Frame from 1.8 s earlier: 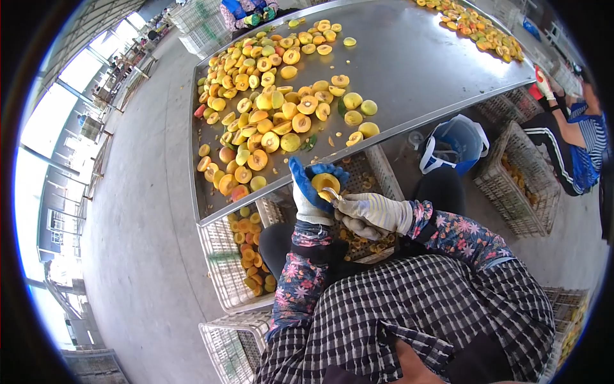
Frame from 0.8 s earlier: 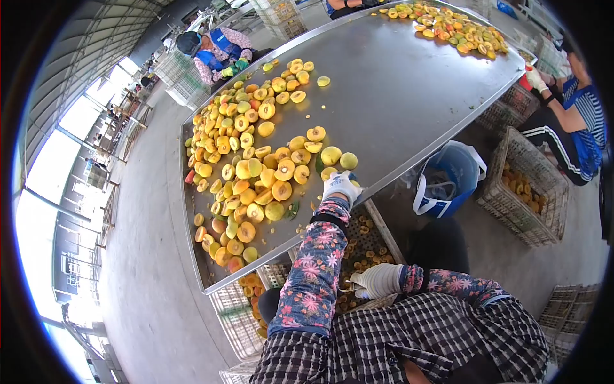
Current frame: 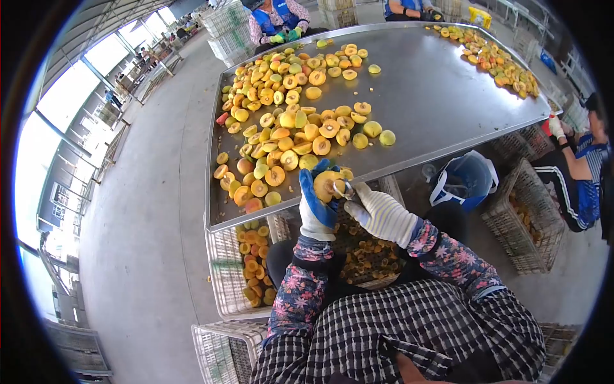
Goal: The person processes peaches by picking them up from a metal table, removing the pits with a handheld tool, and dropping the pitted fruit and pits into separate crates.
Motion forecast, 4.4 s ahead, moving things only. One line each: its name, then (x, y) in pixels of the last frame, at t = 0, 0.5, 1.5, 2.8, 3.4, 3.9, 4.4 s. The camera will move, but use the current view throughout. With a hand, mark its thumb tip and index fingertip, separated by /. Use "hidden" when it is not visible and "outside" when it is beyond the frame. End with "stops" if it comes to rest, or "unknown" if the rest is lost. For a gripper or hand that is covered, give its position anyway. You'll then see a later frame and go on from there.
metal pitting tool: (342, 189) (336, 197) (336, 203) (365, 218) (368, 240) (366, 230) (334, 198)
yellow peach half: (327, 184) (329, 193) (327, 198) (344, 196) hidden hidden hidden
yellow peach half: (345, 174) (345, 174) (345, 174) (345, 174) (345, 174) (330, 168) (323, 199)
left hand: (303, 174)/(325, 164) (301, 187)/(325, 176) (305, 177)/(330, 182) (331, 169)/(348, 174) (331, 165)/(321, 165) (326, 156)/(331, 157) (318, 185)/(323, 168)
right hand: (351, 208)/(353, 192) (346, 217)/(348, 196) (346, 218)/(346, 208) (370, 218)/(368, 236) (376, 251)/(370, 236) (374, 241)/(370, 224) (346, 216)/(349, 198)

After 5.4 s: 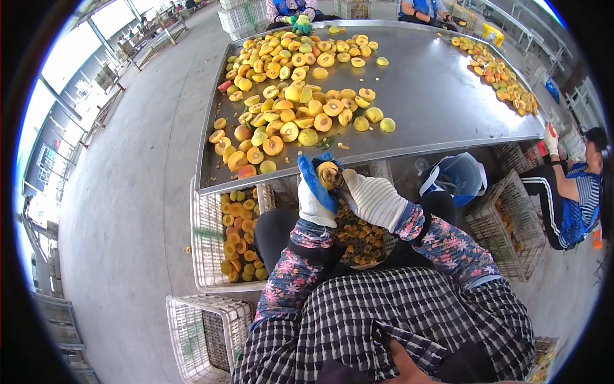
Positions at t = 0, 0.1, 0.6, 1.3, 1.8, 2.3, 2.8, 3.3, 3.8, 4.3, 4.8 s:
metal pitting tool: (335, 180) (335, 181) (335, 183) (336, 200) (337, 187) (359, 220) (355, 219) (343, 178) (331, 168) (337, 180) (340, 188)
yellow peach half: (328, 174) (328, 177) (324, 175) (329, 191) (332, 181) hidden hidden hidden hidden hidden hidden
yellow peach half: (272, 145) (272, 145) (272, 145) (272, 145) (272, 145) (272, 145) (274, 141) (289, 145) (324, 164) (329, 173) (337, 180)
left hand: (312, 161)/(328, 158) (307, 160)/(328, 160) (298, 159)/(325, 157) (314, 163)/(333, 176) (318, 151)/(335, 166) (256, 176)/(252, 181) (280, 143)/(274, 131) (278, 134)/(285, 127) (297, 150)/(317, 141) (301, 159)/(328, 153) (324, 155)/(341, 163)
right hand: (345, 193)/(345, 173) (347, 193)/(346, 177) (336, 200)/(333, 188) (338, 210)/(336, 204) (342, 193)/(339, 210) (367, 229)/(362, 213) (362, 226)/(355, 210) (347, 195)/(348, 184) (335, 187)/(343, 171) (341, 196)/(346, 183) (341, 198)/(340, 205)

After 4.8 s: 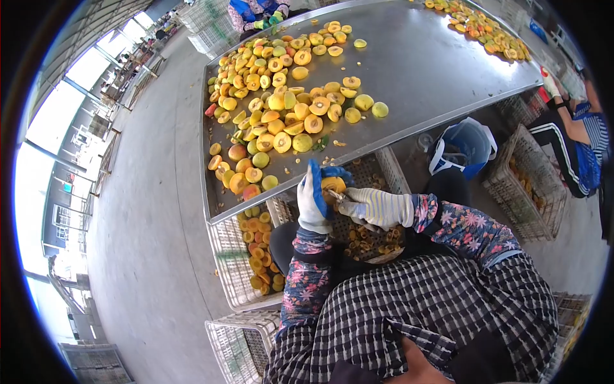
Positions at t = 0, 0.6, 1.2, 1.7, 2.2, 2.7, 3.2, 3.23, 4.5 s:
metal pitting tool: (337, 196) (346, 195) (371, 221) (349, 196) (328, 186) (334, 190) (337, 196) stops
yellow peach half: (270, 181) (270, 181) (274, 174) (278, 165) (324, 182) (326, 187) (324, 189) (325, 189) (335, 187)
left hand: (311, 168)/(333, 169) (311, 160)/(328, 160) (274, 175)/(261, 172) (262, 155)/(277, 148) (301, 168)/(324, 163) (296, 171)/(325, 167) (296, 168)/(326, 173) (296, 169)/(326, 173) (305, 157)/(332, 176)
right hand: (339, 207)/(341, 212) (351, 201)/(354, 216) (384, 228)/(373, 210) (358, 210)/(362, 196) (340, 199)/(343, 185) (344, 204)/(346, 191) (344, 210)/(339, 195) (342, 210)/(337, 196) (344, 199)/(348, 217)

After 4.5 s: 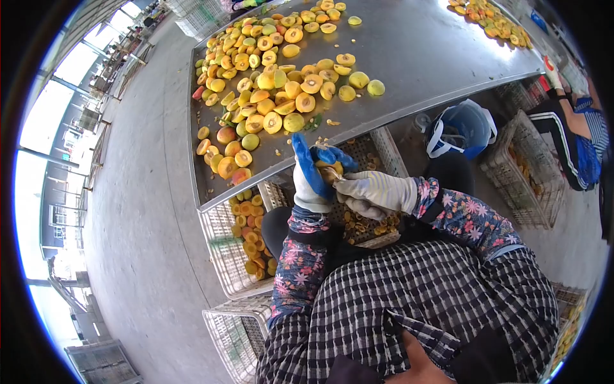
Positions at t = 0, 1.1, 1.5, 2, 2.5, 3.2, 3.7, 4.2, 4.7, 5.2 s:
metal pitting tool: (334, 177) (360, 208) (331, 182) (315, 160) (316, 163) (320, 172) (321, 177) (360, 185) (359, 186) (358, 180)
yellow peach half: (227, 167) (239, 162) (245, 160) (304, 156) (303, 159) (311, 160) (319, 165) (291, 174) hidden hidden
left hand: (295, 139)/(326, 159) (233, 168)/(221, 162) (235, 153)/(240, 139) (312, 154)/(292, 138) (279, 158)/(290, 140) (307, 154)/(307, 138) (293, 143)/(316, 143) (276, 164)/(279, 158) (293, 109)/(284, 104) (312, 109)/(305, 104)
right hand: (339, 184)/(343, 203) (369, 219)/(368, 200) (343, 199)/(343, 185) (329, 180)/(331, 159) (332, 181)/(329, 163) (330, 187)/(324, 181) (325, 186)/(331, 194) (365, 191)/(371, 185) (369, 194)/(363, 178) (369, 189)/(367, 178)

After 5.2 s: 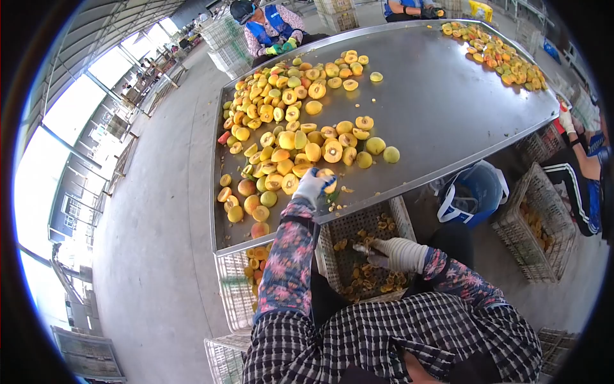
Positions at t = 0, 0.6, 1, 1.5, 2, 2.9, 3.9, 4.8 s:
metal pitting tool: (364, 250) (326, 226) (336, 241) (334, 255) (332, 250) (374, 268) (373, 254) (308, 237)
yellow peach half: (326, 180) (318, 225) (324, 237) (329, 246) (331, 240) hidden hidden hidden
yellow peach half: (332, 151) (332, 151) (332, 151) (332, 151) (332, 151) (332, 151) (340, 182) (268, 268)
left hand: (328, 176)/(322, 170) (298, 218)/(313, 200) (296, 219)/(324, 214) (311, 217)/(336, 225) (317, 218)/(333, 218) (264, 228)/(258, 226) (344, 170)/(338, 162) (268, 241)/(286, 223)
right hand: (372, 259)/(373, 248) (338, 243)/(340, 227) (347, 255)/(349, 238) (343, 268)/(343, 261) (335, 263)/(336, 269) (386, 277)/(374, 261) (382, 265)/(378, 249) (321, 255)/(323, 237)

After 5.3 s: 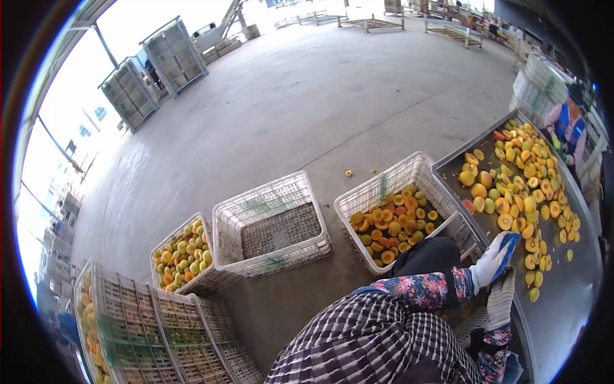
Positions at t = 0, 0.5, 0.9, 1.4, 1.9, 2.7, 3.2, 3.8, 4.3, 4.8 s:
metal pitting tool: (515, 264) (515, 262) (500, 264) (498, 272) (499, 278) (507, 280) (476, 314) (479, 311) (524, 284) (515, 282)
yellow peach half: (513, 255) (504, 251) (502, 257) (499, 266) (504, 268) (507, 272) hidden hidden hidden hidden
yellow peach half: (506, 222) (506, 222) (506, 222) (506, 222) (506, 222) (506, 222) (506, 222) (504, 227) (523, 261) (512, 275)
left hand: (507, 249)/(513, 233) (506, 253)/(510, 238) (505, 234)/(512, 246) (508, 239)/(508, 257) (512, 249)/(513, 256) (516, 241)/(516, 265) (477, 209)/(472, 204) (506, 233)/(508, 218) (530, 255)/(532, 254) (523, 257)/(526, 264)
right hand: (502, 273)/(503, 261) (506, 274)/(511, 265) (495, 280)/(505, 274) (493, 287)/(503, 281) (491, 289)/(500, 284) (507, 285)/(490, 293) (474, 324)/(476, 319) (476, 322)/(477, 319) (514, 297)/(520, 293) (507, 299)/(517, 294)

